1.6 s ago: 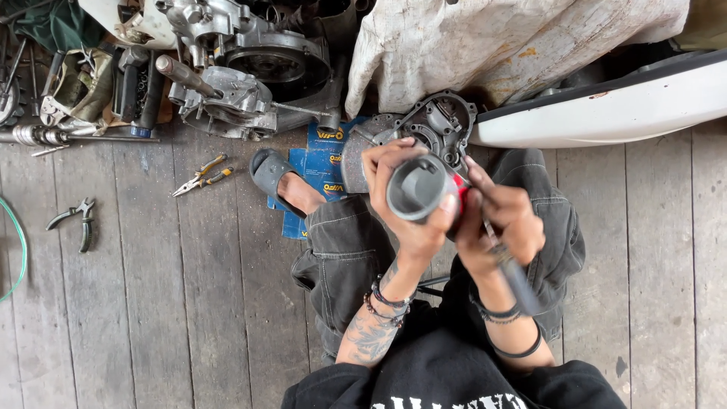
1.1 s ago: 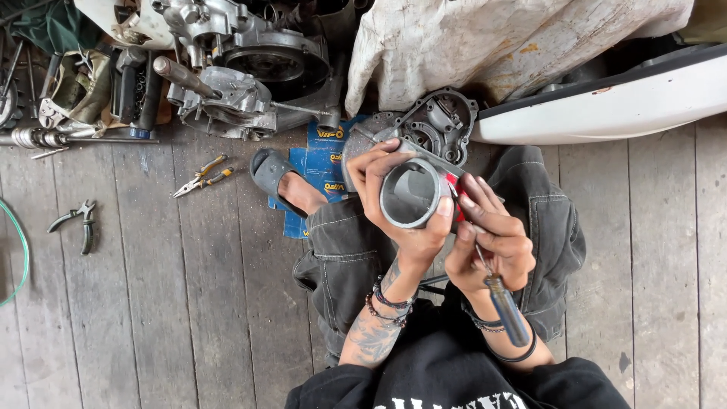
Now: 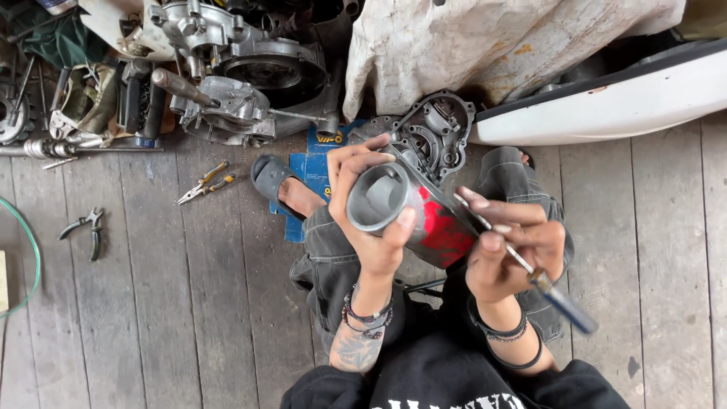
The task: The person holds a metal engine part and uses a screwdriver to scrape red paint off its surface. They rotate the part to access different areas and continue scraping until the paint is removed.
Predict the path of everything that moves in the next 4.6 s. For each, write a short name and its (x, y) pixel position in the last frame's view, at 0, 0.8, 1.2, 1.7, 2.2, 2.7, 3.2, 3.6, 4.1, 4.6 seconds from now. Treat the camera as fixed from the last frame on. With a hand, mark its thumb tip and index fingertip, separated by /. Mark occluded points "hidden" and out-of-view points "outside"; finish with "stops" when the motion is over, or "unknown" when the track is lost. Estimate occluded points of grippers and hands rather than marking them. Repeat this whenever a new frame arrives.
screwdriver with translucent blue handle: (532, 270) (486, 287) (483, 284) (478, 279) (481, 282) (469, 267) (475, 266) (481, 273) stops
left hand: (414, 210)/(390, 164) (434, 207)/(411, 169) (437, 203)/(414, 167) (439, 204)/(413, 170) (430, 196)/(409, 166) (432, 197)/(410, 168) (431, 197)/(410, 166) (429, 196)/(408, 165) (429, 200)/(409, 166) (437, 208)/(415, 172)
right hand: (491, 232)/(494, 234) (457, 236)/(467, 248) (454, 229)/(463, 245) (453, 225)/(461, 244) (456, 228)/(461, 248) (452, 214)/(454, 237) (453, 213)/(459, 238) (459, 224)/(464, 244) stops

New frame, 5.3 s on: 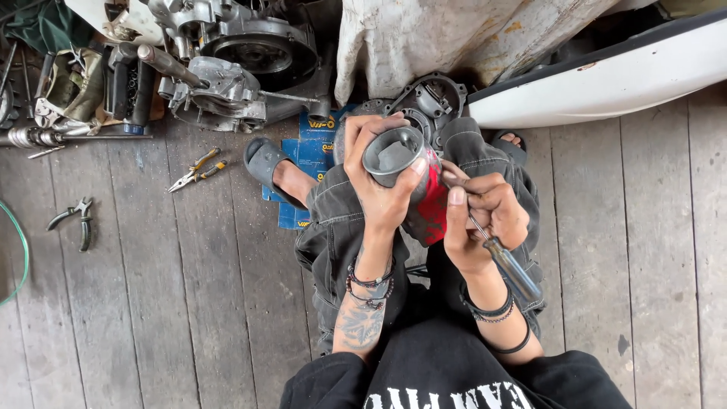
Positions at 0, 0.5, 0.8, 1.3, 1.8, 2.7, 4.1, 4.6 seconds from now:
gray metal engine housing with red paint: (416, 182) (413, 183) (414, 183) (414, 182) (416, 181) (412, 180) (419, 188) (386, 223)
screwdriver with translucent blue handle: (488, 237) (486, 230) (490, 233) (488, 234) (486, 242) (470, 239) (488, 236) (512, 275)
left hand: (427, 160)/(407, 127) (428, 168)/(406, 131) (427, 169)/(405, 132) (429, 170)/(407, 132) (429, 168)/(409, 132) (426, 167)/(404, 133) (431, 172)/(410, 132) (380, 150)/(410, 135)
right hand: (457, 187)/(467, 210) (453, 177)/(466, 202) (457, 178)/(468, 203) (455, 178)/(466, 203) (461, 190)/(470, 213) (453, 192)/(459, 212) (476, 187)/(475, 203) (436, 255)/(454, 238)

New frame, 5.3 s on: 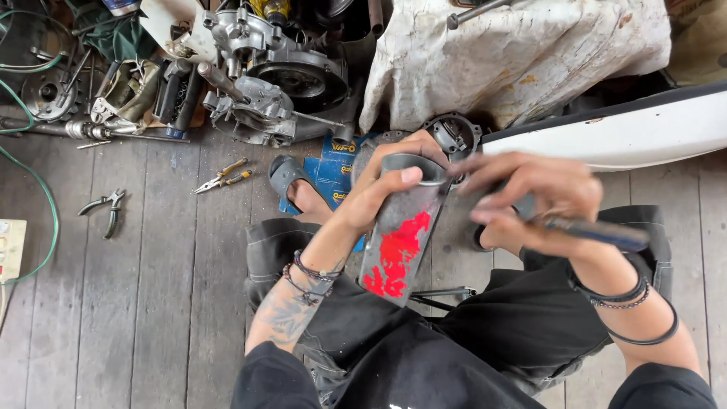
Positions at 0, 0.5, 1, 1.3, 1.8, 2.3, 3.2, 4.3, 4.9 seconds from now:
gray metal engine housing with red paint: (402, 232) (416, 178) (429, 174) (422, 172) (428, 170) (474, 153) (503, 149) (504, 168) (463, 161)
screwdriver with translucent blue handle: (557, 224) (550, 153) (503, 187) (558, 171) (487, 221) (451, 227) (495, 222) (574, 210) (531, 221)
left hand: (420, 171)/(450, 175) (406, 142)/(418, 119) (380, 159)/(415, 126) (375, 176)/(418, 135) (416, 147)/(418, 106) (434, 119)/(410, 161) (466, 175)/(451, 158) (454, 157)/(439, 83) (414, 148)/(448, 88)
right hand: (472, 218)/(488, 212) (523, 148)/(494, 138) (489, 197)/(474, 200) (563, 181)/(504, 194) (459, 198)/(469, 198) (458, 194)/(465, 197) (495, 191)/(514, 198) (543, 180)/(552, 193) (517, 181)/(495, 189)

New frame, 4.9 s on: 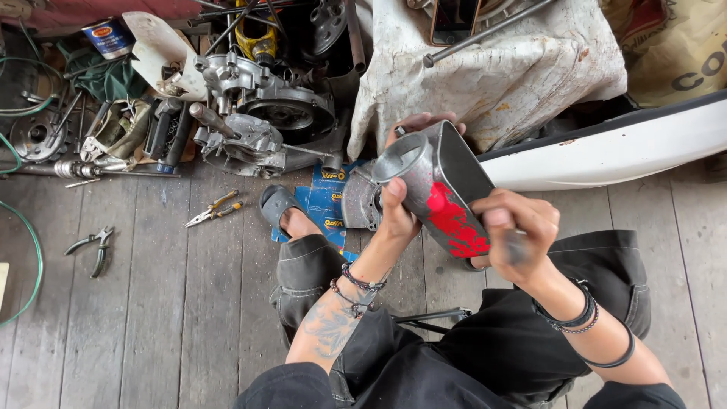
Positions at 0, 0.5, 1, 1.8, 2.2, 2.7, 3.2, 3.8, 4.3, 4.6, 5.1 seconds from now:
gray metal engine housing with red paint: (445, 191) (419, 183) (398, 182) (393, 176) (398, 177) (399, 177) (403, 177) (403, 181) (406, 179) (408, 181) (412, 183)
screwdriver with translucent blue handle: (513, 244) (538, 276) (488, 277) (488, 270) (490, 265) (483, 272) (501, 264) (491, 263) (490, 269) stops
left hand: (398, 181)/(427, 124) (387, 189)/(402, 130) (374, 216)/(391, 139) (372, 217)/(385, 141) (377, 217)/(390, 141) (368, 214)/(385, 144) (377, 212)/(393, 141) (389, 215)/(401, 141) (381, 203)/(406, 139) (385, 204)/(409, 141) (388, 207)/(414, 143)
right hand: (497, 208)/(478, 215) (532, 248)/(522, 214) (444, 239)/(461, 234) (440, 234)/(458, 248) (439, 229)/(459, 242) (430, 241)/(448, 248) (451, 238)/(477, 238) (451, 222)/(479, 242) (450, 226)/(480, 251) stops

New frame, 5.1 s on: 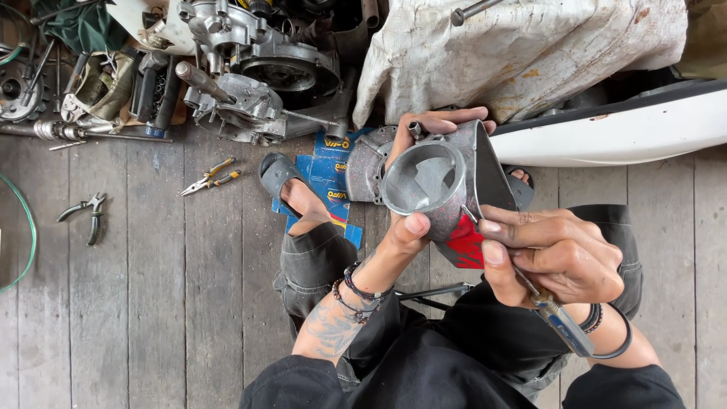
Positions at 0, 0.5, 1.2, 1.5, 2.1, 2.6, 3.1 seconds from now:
left hand: (421, 221)/(450, 136) (421, 215)/(448, 135) (420, 207)/(449, 134) (422, 215)/(452, 135) (421, 206)/(450, 135) (423, 205)/(453, 135) (415, 208)/(449, 127)
right hand: (493, 237)/(520, 265) (487, 233)/(518, 267) (485, 235)/(516, 269) (489, 234)/(513, 266) (484, 235)/(511, 268) (485, 235)/(518, 269) (472, 246)/(491, 264)

